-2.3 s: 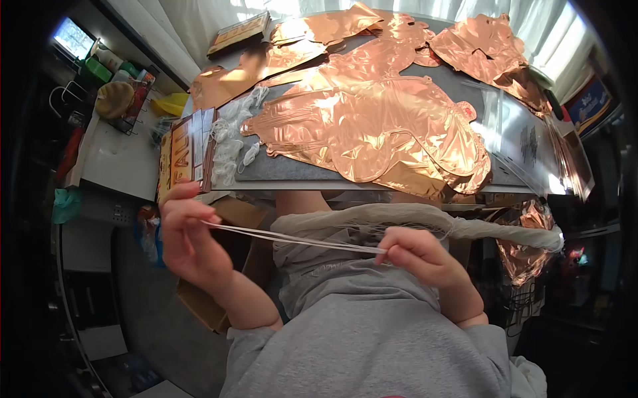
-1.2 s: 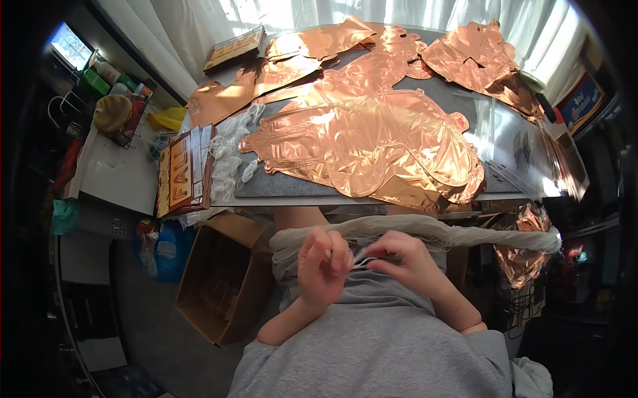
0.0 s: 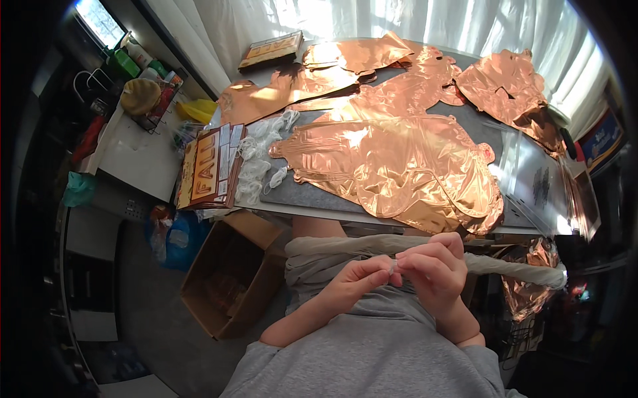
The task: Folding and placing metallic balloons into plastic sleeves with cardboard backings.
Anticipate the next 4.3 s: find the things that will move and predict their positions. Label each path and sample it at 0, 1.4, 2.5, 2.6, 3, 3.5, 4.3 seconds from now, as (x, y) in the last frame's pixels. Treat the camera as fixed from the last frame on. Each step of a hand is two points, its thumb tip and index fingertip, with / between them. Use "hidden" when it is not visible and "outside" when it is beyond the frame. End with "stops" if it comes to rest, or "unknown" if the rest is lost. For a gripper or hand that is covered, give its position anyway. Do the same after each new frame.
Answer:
white string: hidden hidden (494, 290) (472, 273) (481, 282) (495, 298) (441, 235)
left hand: (384, 273)/(400, 277) (244, 165)/(249, 139) (379, 278)/(386, 274) (353, 252)/(358, 251) (459, 252)/(474, 250) (441, 270)/(429, 154) (425, 220)/(428, 242)
right hand: (399, 269)/(400, 260) (382, 268)/(387, 264) unknown

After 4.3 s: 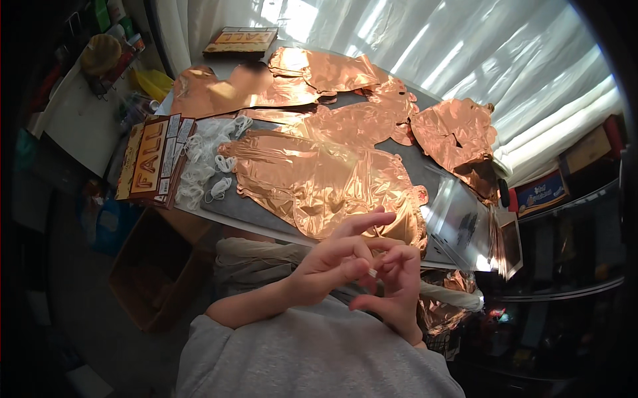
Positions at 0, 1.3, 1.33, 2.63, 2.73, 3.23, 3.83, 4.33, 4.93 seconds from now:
white string: (373, 272) (293, 189) (283, 169) hidden hidden hidden hidden hidden hidden
white string: hidden hidden hidden (442, 316) (443, 317) (374, 269) (318, 246) (334, 223) (322, 244)
left hand: (362, 262)/(361, 278) (280, 180)/(299, 189) (269, 165)/(288, 175) (373, 320)/(389, 315) (353, 305)/(362, 307) (382, 289)/(386, 281) (249, 227)/(232, 154) (285, 186)/(296, 212) (315, 243)/(320, 254)
right hand: (348, 292)/(380, 257) (311, 264)/(305, 258) (309, 276)/(303, 269) (509, 333)/(513, 331) (543, 332)/(542, 332) (437, 310)/(477, 224) (356, 258)/(351, 252) (377, 252)/(381, 244) (325, 251)/(335, 216)

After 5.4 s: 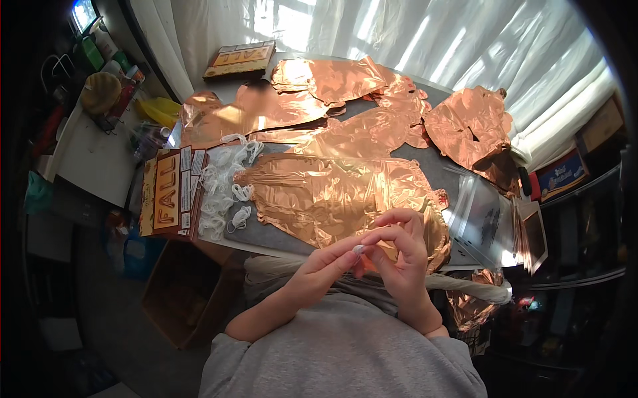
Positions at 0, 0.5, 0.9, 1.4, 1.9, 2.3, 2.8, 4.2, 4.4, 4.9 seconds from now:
white string: (359, 249) (332, 250) hidden hidden hidden hidden hidden hidden hidden hidden
left hand: (353, 254)/(374, 240) (327, 233)/(341, 234) (217, 125)/(210, 120) (313, 246)/(324, 232) (326, 255)/(329, 245) (334, 244)/(338, 235) (268, 180)/(266, 151) (285, 213)/(274, 196) (280, 212)/(268, 198) (317, 232)/(320, 202)
right hand: (362, 248)/(369, 242) (336, 262)/(336, 254) (380, 262)/(380, 246) (403, 278)/(419, 249) (392, 142)/(389, 124) (398, 147)/(400, 127) (380, 204)/(381, 167) (370, 187)/(368, 156) (401, 165)/(399, 139) (408, 161)/(407, 156)

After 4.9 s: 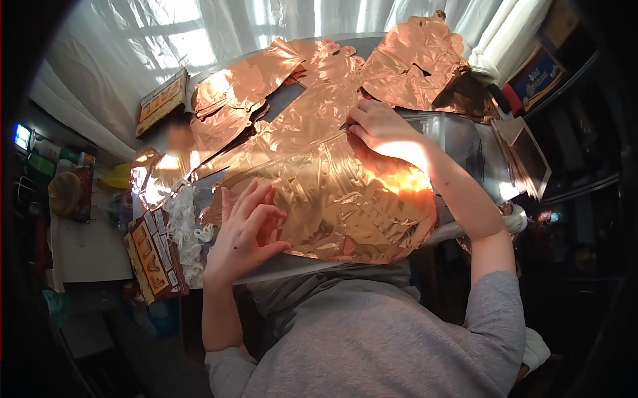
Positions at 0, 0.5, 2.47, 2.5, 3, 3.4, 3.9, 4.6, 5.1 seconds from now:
stack of copper foil balloons: (324, 201) (324, 201) (329, 203) (329, 203) (325, 190) (321, 184) (321, 187) (310, 186) (303, 180)
left hand: (285, 243)/(275, 214) (286, 243)/(277, 216) (302, 204)/(310, 176) (303, 204)/(310, 177) (303, 209)/(311, 179) (308, 211)/(310, 170) (305, 215)/(315, 181) (253, 180)/(267, 148) (335, 246)/(326, 194)
right hand: (354, 130)/(352, 125) (352, 132)/(358, 127) (409, 255)/(402, 229) (409, 253)/(402, 231) (404, 173)/(390, 163) (368, 148)/(365, 141) (347, 210)/(330, 177) (345, 201)/(333, 168) (349, 199)/(338, 173)

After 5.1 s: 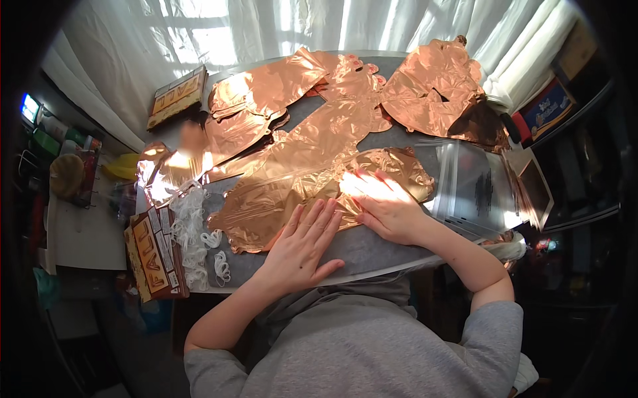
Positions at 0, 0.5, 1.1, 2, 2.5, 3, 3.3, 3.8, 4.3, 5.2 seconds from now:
stack of copper foil balloons: (314, 194) (326, 192) (313, 192) (301, 195) (297, 195) (302, 204) stops
left hand: (342, 263)/(339, 211) (342, 261)/(336, 211) (347, 261)/(340, 211) (348, 262)/(339, 211) (347, 262)/(337, 209) (308, 222)/(283, 181) (307, 221)/(280, 181) (307, 223)/(281, 182) (306, 222)/(281, 183) (308, 219)/(277, 178)
right hand: (360, 218)/(351, 191) (364, 233)/(358, 194) (332, 111)/(322, 96) (372, 200)/(362, 189) (342, 199)/(329, 167) (341, 202)/(329, 168) (343, 193)/(331, 160) (338, 198)/(327, 164) (308, 209)/(301, 175) (351, 196)/(349, 158)

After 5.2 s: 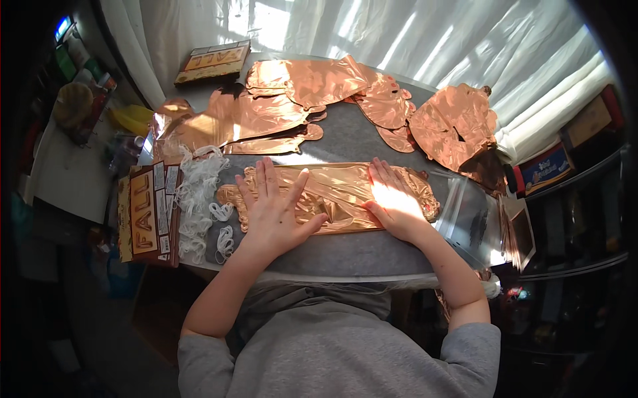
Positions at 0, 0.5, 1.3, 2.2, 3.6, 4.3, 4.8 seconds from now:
stack of copper foil balloons: (334, 198) (322, 207) (322, 207) (322, 207) (386, 209) (409, 202) (408, 199)
FALL printed cardboard backing: (144, 212) (144, 212) (212, 193) (338, 218) (334, 218) (345, 218) (342, 220)
left hand: (322, 216)/(301, 169) (172, 231)/(146, 211) (199, 260)/(193, 242) (340, 239)/(350, 203) (341, 237)/(342, 193) stops
right hand: (366, 204)/(371, 169) (368, 204)/(374, 168) (378, 212)/(379, 178) (376, 210)/(375, 177) (411, 194)/(425, 188) (428, 184)/(433, 161) (425, 178)/(426, 147)

